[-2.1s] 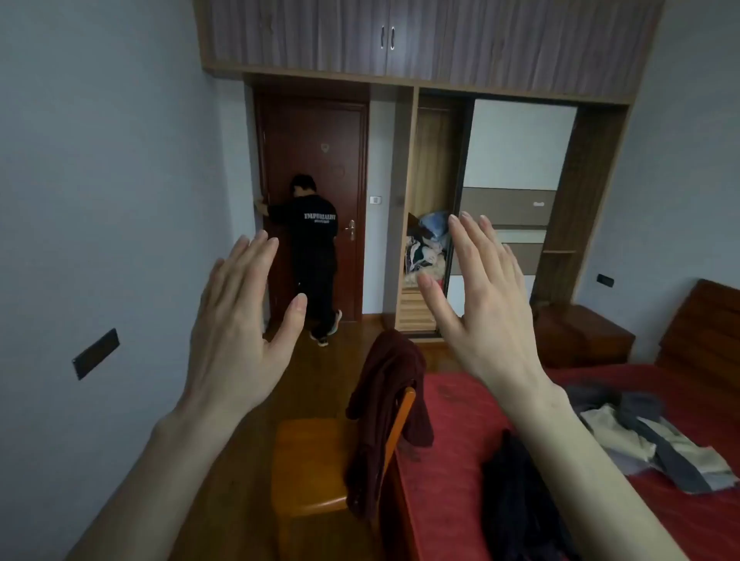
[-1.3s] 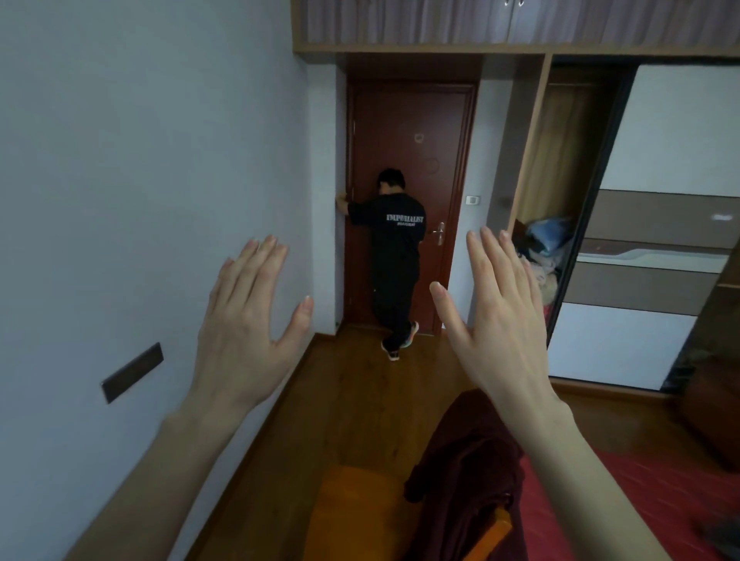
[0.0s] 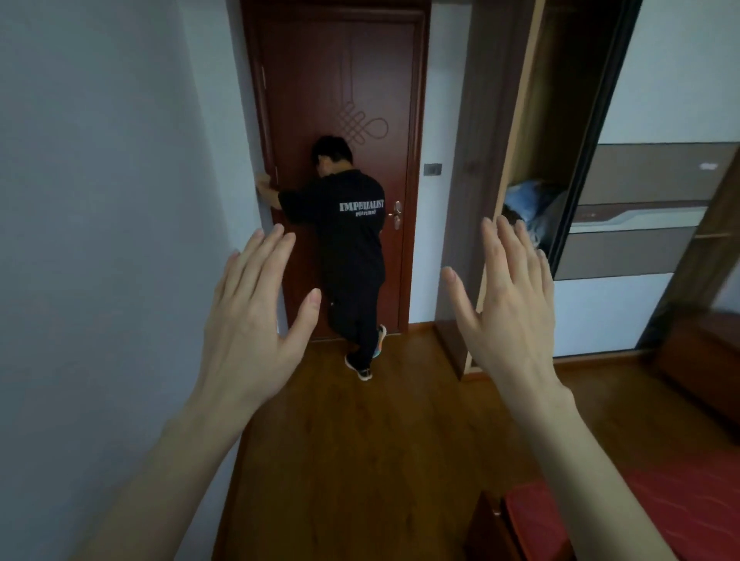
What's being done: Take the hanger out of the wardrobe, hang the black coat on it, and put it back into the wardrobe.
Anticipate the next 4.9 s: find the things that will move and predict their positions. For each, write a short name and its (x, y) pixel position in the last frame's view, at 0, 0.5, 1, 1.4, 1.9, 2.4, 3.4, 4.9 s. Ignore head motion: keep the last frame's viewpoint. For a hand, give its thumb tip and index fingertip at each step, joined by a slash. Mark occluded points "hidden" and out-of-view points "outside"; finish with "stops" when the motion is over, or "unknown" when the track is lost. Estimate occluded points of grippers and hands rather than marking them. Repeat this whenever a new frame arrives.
left hand: (310, 289)/(288, 235) (352, 216)/(344, 185) (390, 190)/(388, 167) (427, 180)/(430, 161) (494, 174)/(499, 157) (536, 166)/(540, 150) (561, 148)/(560, 135) (531, 113)/(524, 102)
right hand: (451, 265)/(493, 218) (443, 208)/(478, 180) (455, 193)/(488, 172) (477, 186)/(507, 166) (533, 182)/(563, 162) (569, 167)/(598, 150) (580, 151)/(598, 138) (535, 43)/(533, 46)

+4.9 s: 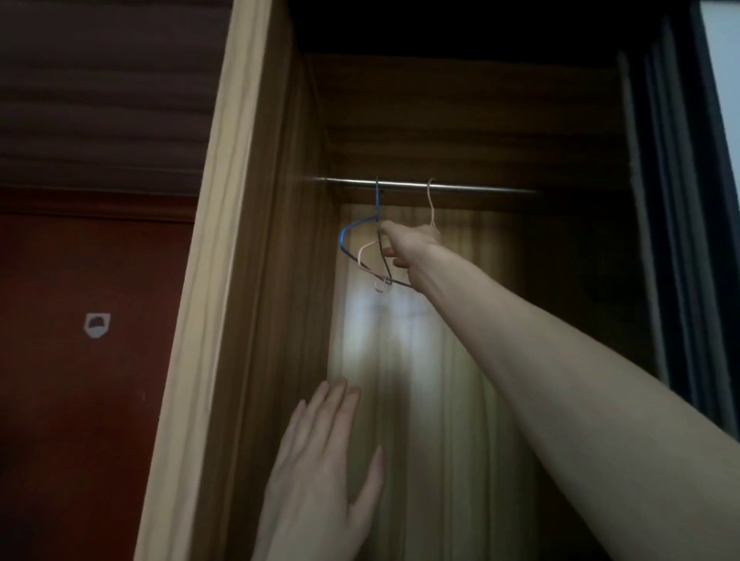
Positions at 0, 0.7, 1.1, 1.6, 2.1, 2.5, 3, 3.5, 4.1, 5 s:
pink wire hanger: (416, 249) (430, 245) (488, 254) (527, 516) hidden hidden hidden hidden hidden hidden
left hand: (377, 454)/(358, 396) (385, 441)/(362, 387) (406, 462)/(381, 402) outside/(423, 522) unknown
right hand: (378, 225)/(390, 238) (411, 239)/(405, 235) (480, 271)/(471, 268) outside unknown

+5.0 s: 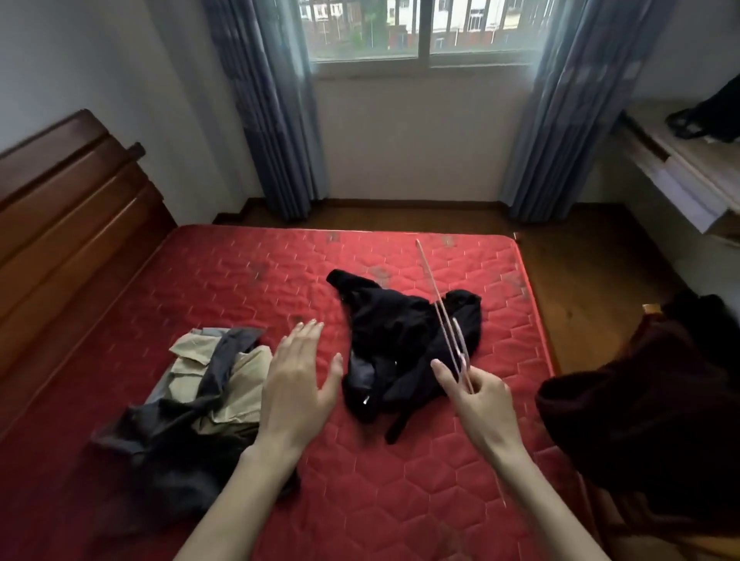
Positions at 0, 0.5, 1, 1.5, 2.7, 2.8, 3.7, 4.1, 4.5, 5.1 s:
pink wire hanger: (453, 341) (435, 371) (420, 395) (419, 400) (359, 290) (350, 260) (311, 139) (379, 136) (419, 188) (442, 293)
black coat: (402, 345) (402, 345) (402, 345) (395, 345) (331, 410) (339, 383) (374, 337) (408, 346) (371, 383) (358, 387)
left hand: (337, 355)/(320, 325) (352, 381)/(345, 365) (380, 397)/(371, 384) (373, 401)/(375, 400) (343, 280)/(352, 277) (338, 241)/(345, 240) (307, 228)/(323, 229) (368, 217)/(369, 232) (377, 184)/(345, 213) (291, 197)/(257, 229)
right hand: (437, 359)/(471, 400) (433, 368)/(437, 382) (419, 397)/(420, 412) (418, 403)/(414, 415) (343, 261)/(334, 282) (338, 223)/(324, 240) (332, 117)/(362, 158) (379, 140)/(425, 163) (426, 248)/(445, 216) (425, 268)/(430, 274)

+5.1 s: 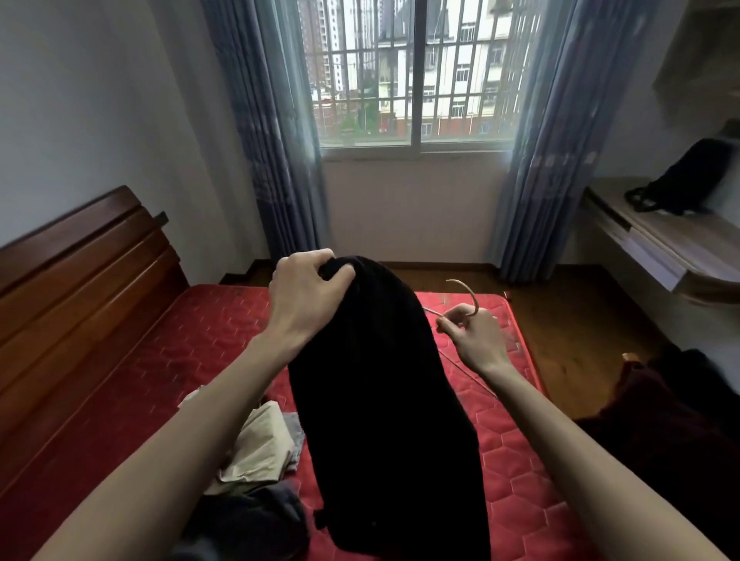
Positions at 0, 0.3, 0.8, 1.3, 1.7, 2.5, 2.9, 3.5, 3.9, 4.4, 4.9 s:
pink wire hanger: (451, 338) (426, 336) (428, 363) (503, 288) (512, 251) (507, 332) (569, 304) (429, 349) (439, 334) (429, 326) (405, 300)
black coat: (387, 416) (363, 412) (372, 416) (375, 368) (392, 356) (373, 439) (378, 439) (401, 436) (404, 408) (381, 405) (373, 425)
left hand: (345, 264)/(321, 286) (347, 262)/(322, 282) (331, 258)/(316, 283) (291, 257)/(286, 256) (322, 288)/(327, 292) (377, 278)/(367, 278) (359, 287)/(346, 290) (393, 301)/(382, 304) (394, 291)/(392, 284) (394, 291)/(377, 298) (369, 262)/(360, 280)
right hand: (436, 318)/(441, 323) (415, 320)/(413, 325) (400, 363)/(407, 344) (441, 266)/(451, 269) (433, 220)/(439, 233) (471, 302)/(474, 309) (539, 267)/(536, 284) (412, 322)/(415, 340) (417, 295)/(413, 309) (433, 315)/(437, 316) (416, 359)/(405, 342)

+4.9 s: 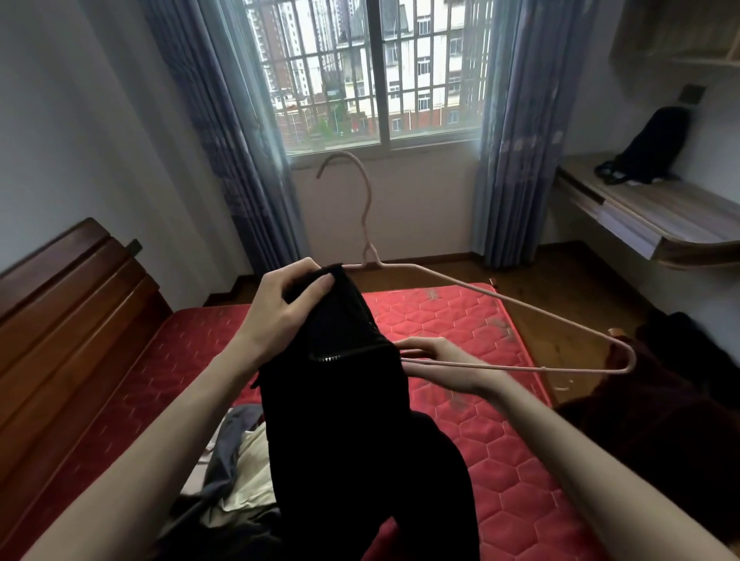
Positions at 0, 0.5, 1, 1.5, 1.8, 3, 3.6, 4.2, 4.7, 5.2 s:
pink wire hanger: (376, 312) (329, 320) (301, 321) (288, 288) (300, 275) (330, 264) (356, 294) (376, 262) (395, 249) (409, 265)
black coat: (358, 445) (358, 442) (345, 401) (318, 388) (308, 391) (360, 391) (402, 402) (389, 387) (401, 372) (430, 375)
left hand: (333, 278)/(327, 297) (287, 293)/(281, 320) (242, 310)/(233, 328) (218, 273)/(198, 287) (236, 262)/(214, 278) (276, 283)/(267, 243) (344, 270)/(332, 304) (363, 224)/(343, 255) (295, 279)/(290, 244) (327, 246)/(332, 234)
right hand: (398, 368)/(386, 351) (407, 348)/(389, 338) (406, 270)/(415, 262) (412, 249)/(421, 234) (427, 243)/(431, 240) (399, 246)/(401, 242) (422, 252)/(435, 252) (420, 248)/(408, 219) (440, 237)/(431, 222) (458, 250)/(446, 236)

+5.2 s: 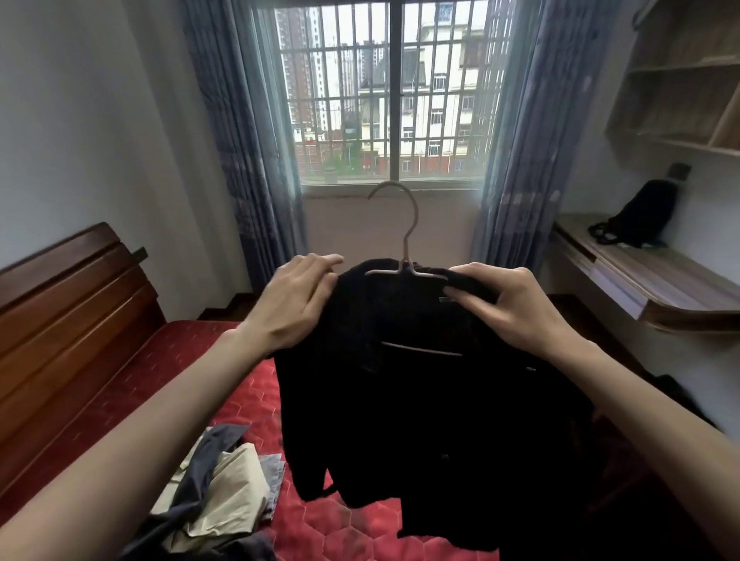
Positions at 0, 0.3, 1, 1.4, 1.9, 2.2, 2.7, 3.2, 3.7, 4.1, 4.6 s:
pink wire hanger: (407, 301) (420, 331) (463, 374) (515, 425) hidden hidden hidden hidden hidden hidden hidden
black coat: (416, 405) (433, 440) (442, 492) (462, 535) outside hidden hidden hidden hidden hidden hidden
left hand: (334, 276)/(340, 266) (417, 287)/(411, 310) (472, 320)/(464, 346) (540, 364)/(526, 394) unknown
right hand: (451, 292)/(442, 278) (462, 322)/(455, 306) (487, 357)/(491, 353) (557, 411)/(562, 414) unknown

